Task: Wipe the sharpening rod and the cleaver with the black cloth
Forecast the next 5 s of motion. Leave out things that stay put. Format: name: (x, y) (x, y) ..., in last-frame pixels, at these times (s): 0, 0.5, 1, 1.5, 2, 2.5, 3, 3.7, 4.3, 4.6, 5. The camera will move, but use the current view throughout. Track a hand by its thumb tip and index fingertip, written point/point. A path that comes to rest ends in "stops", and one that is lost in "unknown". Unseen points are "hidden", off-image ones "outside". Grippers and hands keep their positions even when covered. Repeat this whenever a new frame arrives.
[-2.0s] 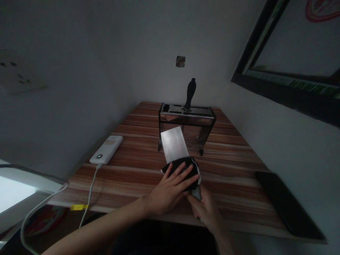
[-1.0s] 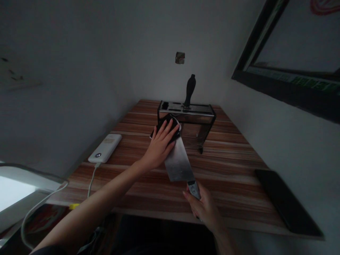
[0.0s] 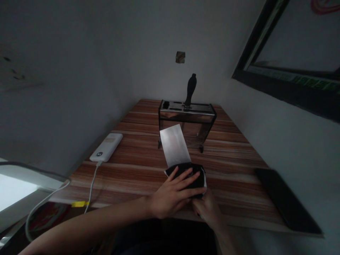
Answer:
steel cleaver: (178, 156) (179, 155) (177, 157) (173, 161) (171, 162) (175, 154) (170, 155) (175, 156) (168, 156) (169, 158) (171, 158)
black cloth: (186, 177) (187, 177) (177, 156) (164, 133) (149, 127) (159, 156) (167, 171) (158, 167) (179, 168) (183, 171) (186, 171)
left hand: (185, 197)/(203, 191) (186, 195)/(201, 182) (179, 172)/(192, 160) (168, 146)/(176, 134) (142, 127)/(145, 120) (153, 149)/(160, 146) (163, 157)/(169, 158) (154, 155)/(159, 151) (176, 181)/(189, 169) (183, 188)/(196, 168) (185, 189)/(197, 167)
right hand: (190, 198)/(189, 193) (190, 196)/(189, 191) (185, 190)/(186, 188) (183, 192)/(185, 192) (184, 193)/(184, 194) (194, 187)/(191, 184) (191, 176)/(190, 169) (194, 172)/(196, 169) (194, 174)/(192, 171) (196, 172)/(192, 172) (199, 173)/(194, 172)

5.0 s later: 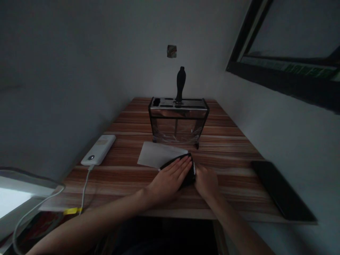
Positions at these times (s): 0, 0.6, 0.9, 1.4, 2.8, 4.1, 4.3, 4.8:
steel cleaver: (166, 157) (166, 157) (166, 154) (174, 159) (165, 157) (165, 157) (169, 157) (170, 157)
black cloth: (181, 169) (180, 164) (178, 159) (158, 153) (179, 160) (178, 163) (171, 159) (151, 153)
left hand: (181, 187)/(192, 164) (191, 180)/(193, 156) (185, 175)/(187, 151) (165, 166)/(166, 144) (190, 175)/(189, 152) (188, 176)/(190, 155) (180, 170)/(181, 151) (159, 160)/(158, 143)

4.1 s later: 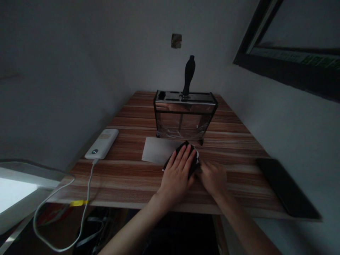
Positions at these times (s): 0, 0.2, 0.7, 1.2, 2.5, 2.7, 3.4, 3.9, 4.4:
black cloth: (183, 159) (176, 155) (155, 148) (151, 147) (189, 158) (189, 158) (186, 159) (176, 155) (156, 149)
left hand: (193, 172)/(195, 151) (185, 166)/(187, 147) (164, 156)/(163, 139) (160, 154)/(158, 137) (203, 174)/(200, 151) (204, 173)/(201, 151) (200, 172)/(199, 152) (186, 165)/(186, 146) (165, 156)/(164, 139)
right hand: (199, 165)/(198, 164) (198, 166)/(198, 164) (198, 166)/(198, 164) (198, 166)/(197, 164) (205, 167)/(200, 169) (206, 167)/(201, 170) (202, 167)/(198, 169) (197, 167)/(197, 165) (197, 167)/(197, 165)

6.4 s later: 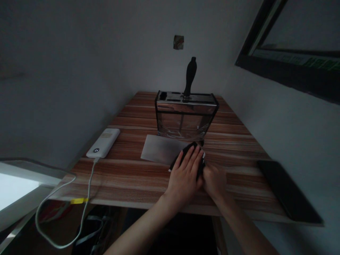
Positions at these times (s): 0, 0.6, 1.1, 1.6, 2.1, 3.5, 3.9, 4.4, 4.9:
steel cleaver: (171, 152) (171, 151) (177, 154) (174, 153) (174, 156) (171, 150) (174, 152) stops
black cloth: (189, 159) (181, 156) (162, 149) (151, 144) (155, 147) (185, 156) (176, 152) (152, 145) (151, 146)
left hand: (202, 174)/(203, 152) (192, 167)/(193, 147) (172, 156)/(173, 139) (160, 149)/(158, 133) (164, 153)/(164, 137) (200, 170)/(199, 149) (186, 162)/(188, 144) (162, 150)/(160, 134) (160, 151)/(157, 135)
right hand: (205, 168)/(200, 170) (197, 166)/(198, 166) (199, 167)/(198, 164) (198, 168)/(198, 166) (199, 169)/(197, 165) (204, 166)/(199, 166) (199, 166)/(198, 165) stops

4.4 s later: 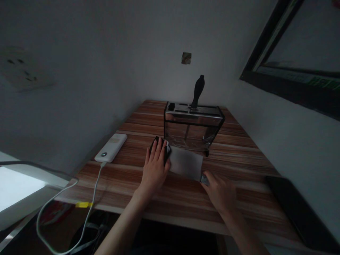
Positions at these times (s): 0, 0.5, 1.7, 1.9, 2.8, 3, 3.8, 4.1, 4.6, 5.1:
black cloth: (159, 152) (158, 153) (195, 170) (194, 170) (179, 160) (167, 155) (159, 153) (171, 160) hidden hidden
left hand: (167, 159)/(167, 143) (166, 159)/(164, 143) (211, 187)/(210, 163) (210, 187)/(209, 163) (188, 172)/(193, 154) (174, 164)/(178, 147) (166, 161)/(167, 144) (179, 170)/(183, 152) unknown
right hand: (205, 177)/(204, 176) (205, 178)/(204, 176) (211, 180)/(206, 180) (211, 180)/(206, 180) (204, 178)/(202, 175) (204, 179)/(202, 176) (204, 180)/(202, 177) (204, 180)/(201, 177) (209, 181)/(205, 183) (209, 182)/(204, 183)

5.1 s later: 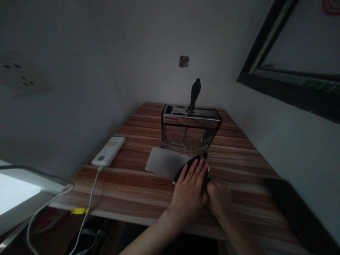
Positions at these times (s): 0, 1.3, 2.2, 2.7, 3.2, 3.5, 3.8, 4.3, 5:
black cloth: hidden (157, 157) (188, 171) (191, 173) (188, 171) (179, 164) (165, 159) (155, 157) (191, 173)
right hand: (208, 185)/(203, 186) (202, 183)/(200, 180) (205, 184)/(201, 184) (207, 184)/(203, 187) (206, 183)/(201, 183) (201, 183)/(200, 179) (202, 183)/(200, 179) (202, 184)/(201, 180) (206, 185)/(202, 186)

